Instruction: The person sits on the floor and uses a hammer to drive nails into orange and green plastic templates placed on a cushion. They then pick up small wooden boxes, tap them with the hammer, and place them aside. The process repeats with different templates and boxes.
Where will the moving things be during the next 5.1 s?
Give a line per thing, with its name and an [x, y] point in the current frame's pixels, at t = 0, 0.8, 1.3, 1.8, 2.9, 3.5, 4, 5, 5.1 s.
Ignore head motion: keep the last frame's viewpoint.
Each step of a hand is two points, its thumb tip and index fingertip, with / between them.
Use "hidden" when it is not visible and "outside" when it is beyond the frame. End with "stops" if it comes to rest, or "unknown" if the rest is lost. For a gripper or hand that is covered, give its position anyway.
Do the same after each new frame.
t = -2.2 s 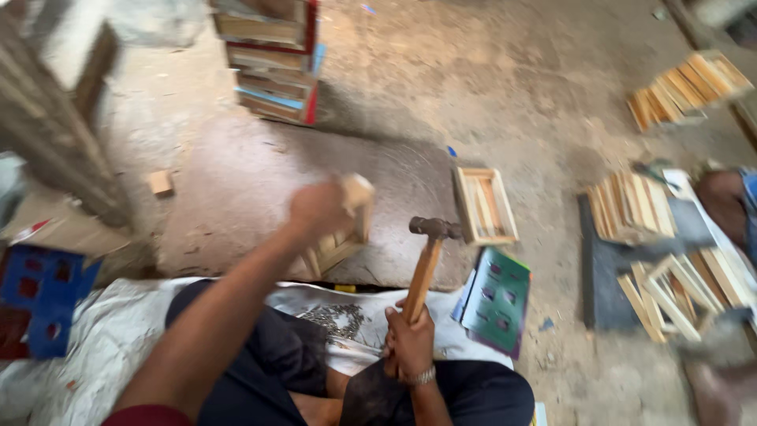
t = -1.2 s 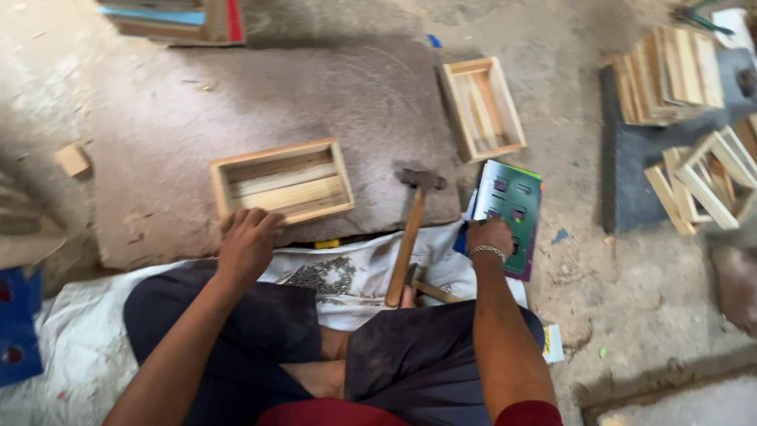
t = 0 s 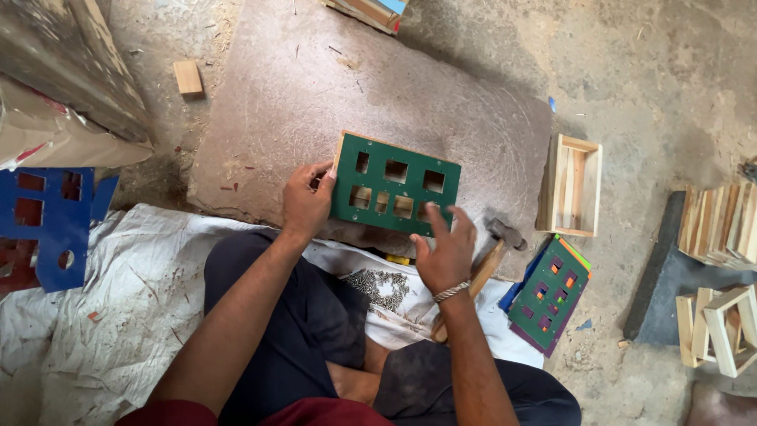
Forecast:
wooden-handled hammer: [485, 270] [485, 270] [485, 270] [485, 270] [484, 270] [485, 274] [488, 276] [485, 267] [480, 246]
green template with cut-outs: [395, 186] [400, 189] [413, 215] [386, 187] stops
right hand: [416, 239]/[429, 207] [416, 242]/[435, 210] [404, 245]/[449, 201] [449, 290]/[484, 273] [461, 300]/[486, 287] [460, 306]/[485, 293] [465, 302]/[488, 289] [464, 293]/[494, 277] [464, 286]/[497, 264]

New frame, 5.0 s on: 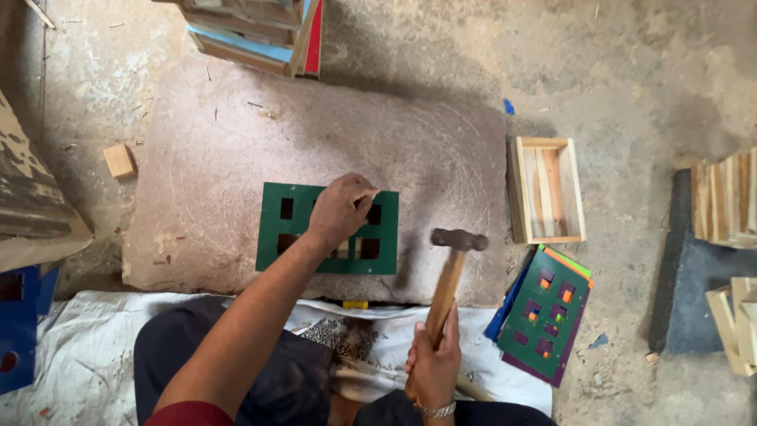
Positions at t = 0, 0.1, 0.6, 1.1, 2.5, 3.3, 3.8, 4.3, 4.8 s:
wooden-handled hammer: [446, 290] [431, 270] [398, 227] [400, 224] [403, 227] [418, 224] [460, 288] [459, 295] [430, 284]
left hand: [372, 193]/[375, 189] [371, 193]/[376, 189] [370, 195]/[358, 161] [370, 194]/[354, 163] [369, 198]/[353, 162] [358, 195]/[347, 175] [384, 244]/[374, 241] [349, 319]/[344, 311] [338, 337]/[331, 335]
right hand: [417, 324]/[452, 301] [411, 318]/[445, 289] [390, 280]/[411, 247] [393, 277]/[412, 243] [397, 281]/[417, 245] [398, 281]/[418, 254] [422, 329]/[448, 297] [419, 317]/[447, 292] [404, 314]/[426, 292]

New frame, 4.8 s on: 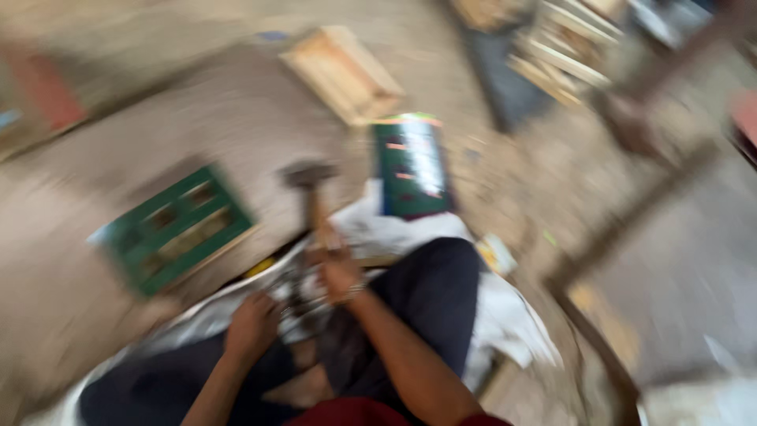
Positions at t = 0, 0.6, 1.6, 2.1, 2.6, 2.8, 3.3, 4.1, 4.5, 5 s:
wooden-handled hammer: [319, 215] [324, 222] [286, 219] [139, 210] [130, 201] [131, 203] [148, 114] [144, 213] [260, 290] [264, 264]
left hand: [280, 308]/[274, 311] [113, 229]/[114, 222] [104, 201]/[105, 198] [99, 205]/[61, 183] [100, 203]/[35, 184] [100, 204]/[36, 186] [96, 216]/[44, 195] [87, 216]/[43, 200] [131, 202]/[112, 196] [137, 255]/[117, 261]
right hand: [318, 253]/[331, 225] [314, 247]/[332, 216] [280, 260]/[296, 220] [170, 251]/[155, 212] [162, 241]/[141, 202] [163, 243]/[143, 204] [146, 214]/[146, 172] [180, 256]/[165, 219] [269, 331]/[276, 286] [270, 297]/[274, 252]

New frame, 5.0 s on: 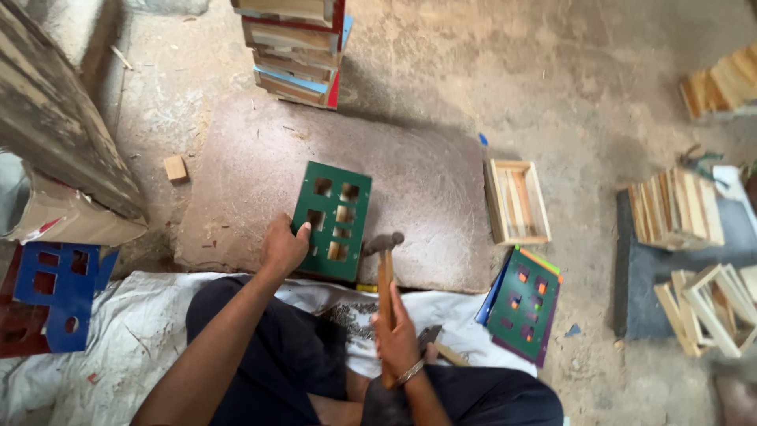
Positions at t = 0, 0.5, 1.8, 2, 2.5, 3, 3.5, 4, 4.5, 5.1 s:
wooden-handled hammer: [384, 290] [363, 336] [420, 311] [416, 314] [407, 305] [415, 302] [418, 299] [418, 296] [419, 288] [419, 275]
shallow wooden box: [331, 225] [362, 204] [329, 218] [330, 240] [335, 240] stops
green template with cut-outs: [331, 220] [361, 220] [327, 209] [331, 236] [336, 235] stops
left hand: [310, 227]/[293, 222] [333, 224]/[330, 189] [313, 236]/[322, 239] [338, 279]/[342, 281] [308, 224]/[287, 228] [351, 323]/[354, 315] [361, 328]/[358, 328] [371, 237]/[370, 232] [376, 200]/[378, 196] [373, 203]/[376, 200]
right hand: [375, 318]/[395, 285] [355, 359]/[376, 319] [406, 336]/[429, 307] [401, 344]/[423, 316] [393, 329]/[417, 298] [404, 317]/[422, 294] [407, 316]/[425, 293] [407, 313]/[426, 291] [409, 303]/[427, 286] [404, 305]/[424, 280]

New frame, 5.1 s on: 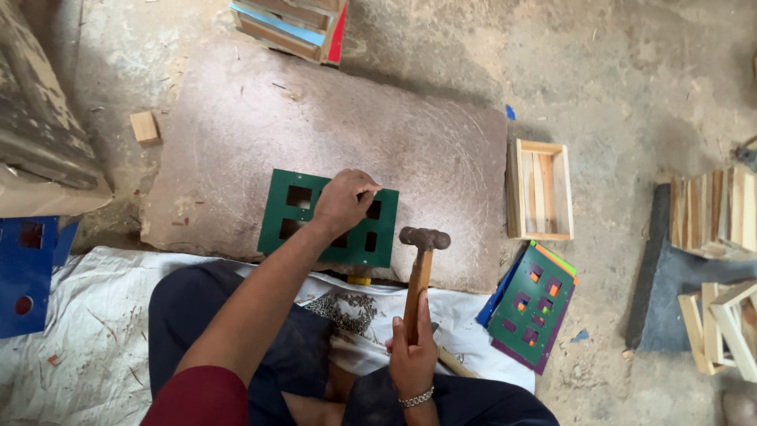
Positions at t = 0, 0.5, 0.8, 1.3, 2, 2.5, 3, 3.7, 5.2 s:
wooden-handled hammer: [418, 284] [397, 223] [396, 222] [404, 223] [400, 222] [399, 222] [416, 214] [410, 219] [422, 315]
left hand: [372, 192]/[377, 189] [370, 192]/[358, 166] [370, 193]/[357, 165] [368, 190]/[354, 161] [368, 191]/[354, 160] [368, 191]/[355, 159] [363, 190]/[350, 155] [353, 185]/[347, 169] [351, 328]/[354, 319]
right hand: [396, 319]/[423, 290] [390, 270]/[407, 237] [391, 270]/[406, 237] [394, 270]/[411, 238] [391, 267]/[407, 233] [390, 268]/[405, 236] [403, 265]/[426, 235] [387, 263]/[403, 235] [408, 331]/[435, 308]

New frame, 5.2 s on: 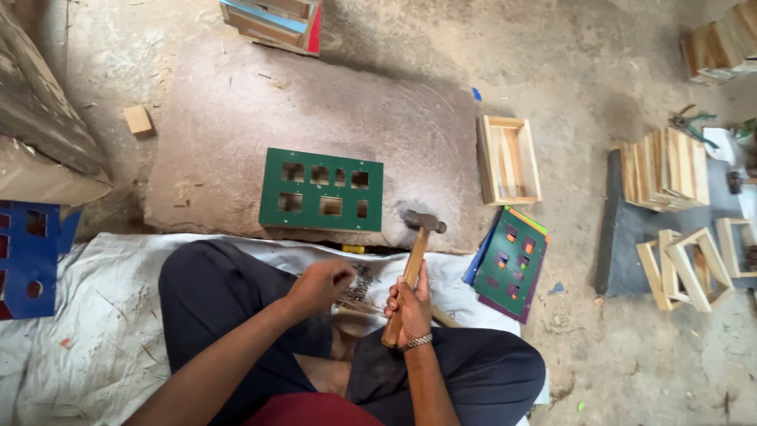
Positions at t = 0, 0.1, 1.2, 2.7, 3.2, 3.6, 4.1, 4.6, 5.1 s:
wooden-handled hammer: [413, 266] [413, 263] [345, 201] [311, 157] [313, 138] [295, 156] [323, 166] [403, 253] [414, 259]
shallow wooden box: [322, 195] [322, 195] [322, 195] [322, 195] [322, 195] [322, 195] [322, 195] [331, 206] [357, 219]
green template with cut-outs: [322, 189] [322, 189] [322, 189] [322, 189] [322, 189] [322, 189] [322, 189] [333, 202] [360, 212]
left hand: [350, 279]/[352, 272] [336, 244]/[339, 234] [285, 143]/[287, 136] [283, 142]/[256, 107] [274, 143]/[248, 106] [269, 149]/[254, 115] [269, 146]/[255, 119] [299, 197]/[271, 172] [314, 217]/[308, 211]
right hand: [401, 280]/[424, 261] [400, 277]/[423, 259] [339, 246]/[357, 215] [313, 202]/[318, 165] [314, 192]/[323, 156] [309, 199]/[313, 167] [315, 211]/[332, 178] [388, 280]/[415, 253] [398, 271]/[423, 247]

